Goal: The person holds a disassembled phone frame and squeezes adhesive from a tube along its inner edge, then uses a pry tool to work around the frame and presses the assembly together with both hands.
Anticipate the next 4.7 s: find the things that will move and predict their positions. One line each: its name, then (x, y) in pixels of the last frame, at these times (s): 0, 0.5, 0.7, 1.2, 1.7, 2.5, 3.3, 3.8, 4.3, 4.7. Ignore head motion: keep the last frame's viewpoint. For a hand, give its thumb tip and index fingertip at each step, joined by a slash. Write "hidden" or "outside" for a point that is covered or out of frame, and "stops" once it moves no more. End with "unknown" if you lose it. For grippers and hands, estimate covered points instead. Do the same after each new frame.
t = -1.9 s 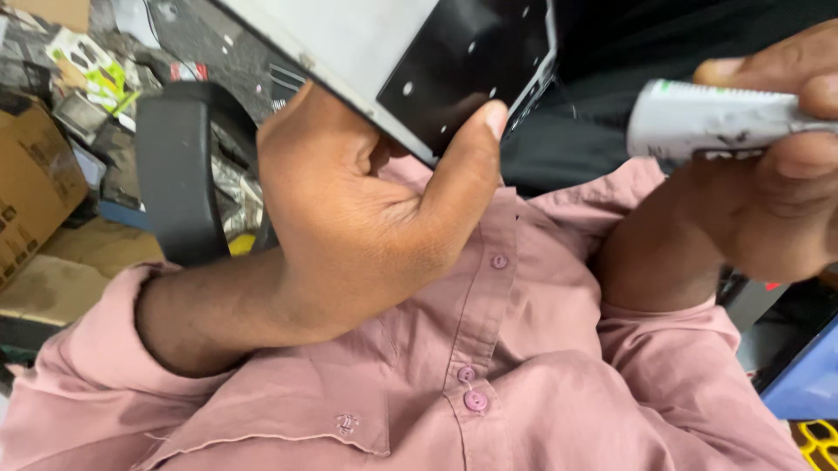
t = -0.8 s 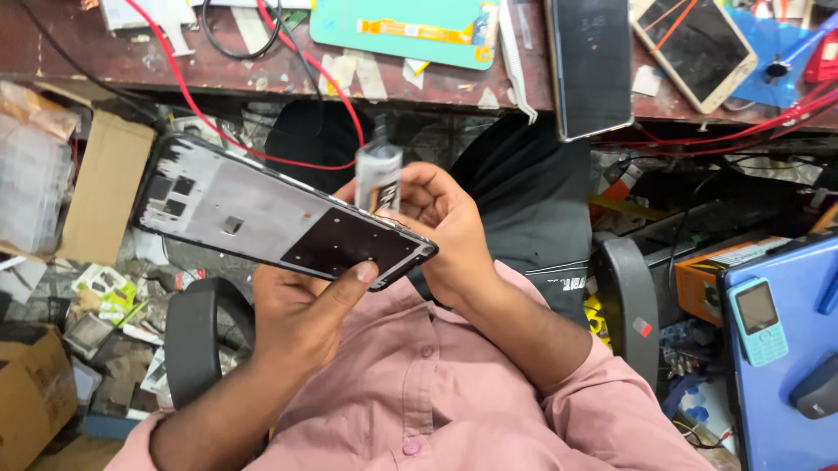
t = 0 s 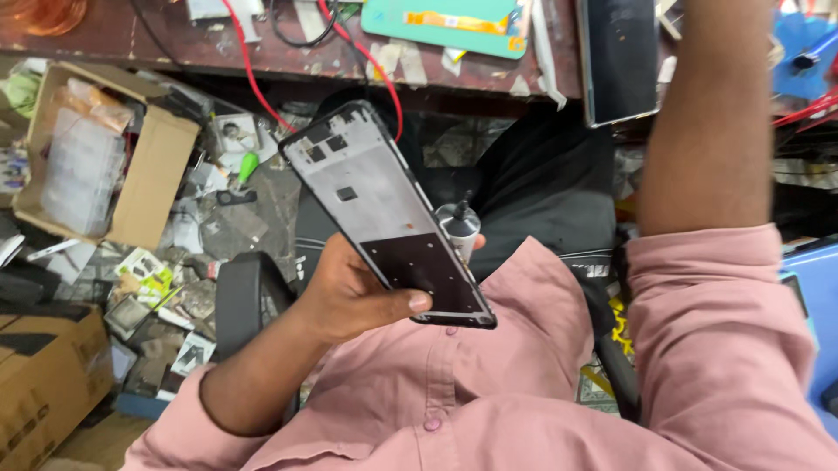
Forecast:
phone frame: (386, 216) (418, 220) (461, 223) (423, 248) (420, 251) (394, 251) (344, 181) (406, 190) (440, 194) (471, 212)
adhesive tube: (458, 233) (491, 230) (493, 236) (499, 249) (502, 254) (469, 252) (632, 63) hidden hidden hidden
orange pin cap: hidden hidden (581, 101) (553, 163) (543, 167) (494, 205) hidden hidden hidden hidden
curved metal tweezers: (545, 55) (545, 55) (545, 55) (545, 55) (545, 55) (545, 55) (545, 55) (545, 55) (585, 133) (617, 195)
left hand: (424, 300)/(444, 247) (447, 303)/(464, 249) (462, 307)/(479, 252) (442, 328)/(462, 277) (442, 336)/(460, 289) (429, 322)/(442, 282) (396, 255)/(396, 211) (426, 246)/(431, 214) (450, 249)/(455, 213) (455, 275)/(456, 249)
right hand: outside outside (579, 117)/(580, 105) (560, 181)/(554, 151) (548, 180)/(541, 153) (495, 228)/(494, 182) (650, 6)/outside (537, 76)/(562, 45) (702, 85)/(724, 12) (531, 198)/(557, 172)

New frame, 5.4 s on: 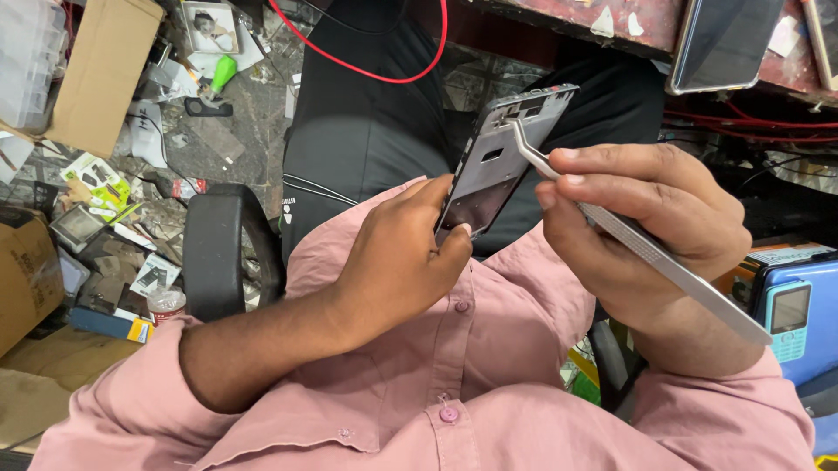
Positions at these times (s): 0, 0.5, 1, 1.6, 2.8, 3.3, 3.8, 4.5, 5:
phone frame: (498, 160) (497, 152) (497, 153) (500, 129) (481, 153) (468, 136) (462, 111) (483, 166) (488, 160)
curved metal tweezers: (638, 241) (647, 240) (656, 235) (678, 255) (804, 253) outside hidden hidden hidden
left hand: (463, 227)/(455, 205) (457, 222)/(459, 186) (453, 212)/(459, 176) (446, 202)/(457, 158) (418, 145)/(431, 97) (451, 206)/(463, 163) (440, 181)/(434, 111) (425, 192)/(470, 127) (430, 184)/(465, 108)
right hand: (541, 180)/(567, 174) (548, 177)/(575, 177) (556, 171)/(583, 170) (584, 189)/(619, 198) (714, 230)/(756, 218) (826, 23)/outside outside (499, 147)/(477, 136) (501, 160)/(472, 147)

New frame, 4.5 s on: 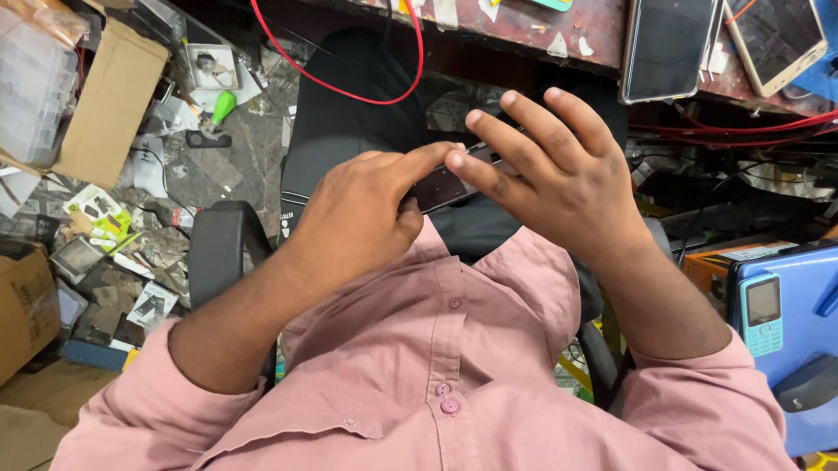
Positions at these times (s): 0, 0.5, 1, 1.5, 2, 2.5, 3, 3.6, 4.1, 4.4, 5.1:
phone frame: (465, 177) (469, 171) (484, 153) (505, 132) (476, 158) (444, 143) (352, 128) (341, 111) (367, 128) (379, 143) (386, 154)
green-backed phone screen with flex cable: (553, 4) (553, 4) (553, 4) (553, 4) (553, 4) (553, 4) (553, 4) (553, 4) outside outside (644, 126)
left hand: (413, 203)/(450, 141) (417, 196)/(445, 124) (327, 78)/(418, 102) (459, 235)/(431, 142) (464, 241)/(434, 168) (467, 223)/(428, 142) (335, 143)/(317, 47) (310, 98)/(312, 27) (345, 109)/(351, 43) (358, 130)/(366, 53) (334, 146)/(387, 68)
right hand: (480, 160)/(458, 150) (482, 171)/(453, 159) (503, 173)/(512, 116) (501, 191)/(566, 108) (486, 223)/(505, 155) (452, 254)/(449, 164) (547, 7)/outside (472, 19)/outside (502, 38)/outside (539, 54)/outside (687, 150)/(593, 142)

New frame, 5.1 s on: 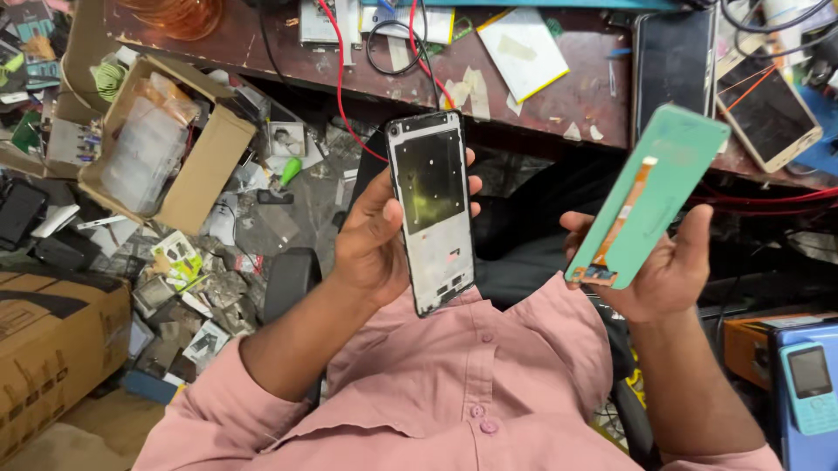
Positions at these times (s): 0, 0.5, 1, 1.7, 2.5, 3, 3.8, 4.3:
phone frame: (432, 213) (452, 234) (431, 236) (446, 244) (482, 255) (485, 299) (485, 312) (488, 315)
green-backed phone screen with flex cable: (647, 196) (570, 249) (515, 265) (510, 280) (533, 293) (523, 309) (502, 313) (498, 315)
left hand: (393, 206)/(436, 147) (439, 291)/(452, 211) (431, 326)/(439, 257) (458, 342)/(416, 254) (491, 354)/(461, 271) (490, 383)/(472, 306) (485, 382)/(477, 315) (493, 385)/(479, 318)
right hand: (707, 216)/(616, 207) (581, 331)/(558, 240) (540, 342)/(554, 247) (534, 349)/(554, 259) (546, 363)/(559, 247) (496, 367)/(529, 286) (481, 366)/(515, 298) (485, 370)/(511, 297)

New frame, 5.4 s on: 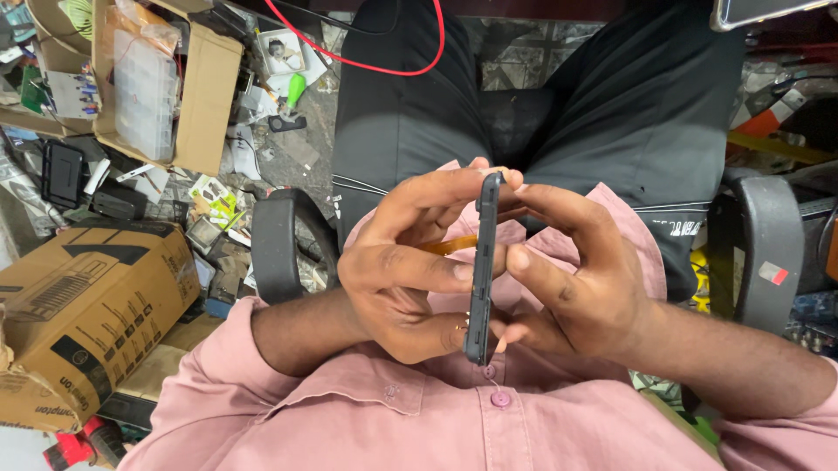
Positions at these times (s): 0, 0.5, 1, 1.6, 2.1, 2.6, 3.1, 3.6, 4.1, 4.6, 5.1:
phone frame: (482, 267) (493, 257) (497, 254) (501, 247) (479, 205) (441, 184) (433, 170) (438, 169) (411, 151) (494, 259) (531, 271)
green-backed phone screen with flex cable: (491, 268) (502, 258) (506, 255) (510, 249) (488, 211) (443, 184) (436, 169) (441, 169) (415, 150) (497, 265) (537, 275)
left hand: (504, 338)/(475, 270) (498, 333)/(480, 267) (498, 333)/(485, 264) (508, 329)/(489, 263) (486, 295)/(475, 202) (396, 183)/(432, 121) (383, 143)/(413, 123) (380, 142)/(410, 115) (379, 153)/(401, 97) (428, 296)/(513, 253) (453, 338)/(510, 268)
right hand: (492, 320)/(508, 253) (497, 327)/(502, 246) (500, 330)/(504, 246) (505, 333)/(510, 243) (507, 346)/(510, 214) (521, 293)/(502, 304) (529, 275)/(506, 283) (521, 270)/(504, 276) (512, 264)/(519, 259) (626, 230)/(644, 185) (637, 271)/(629, 199)

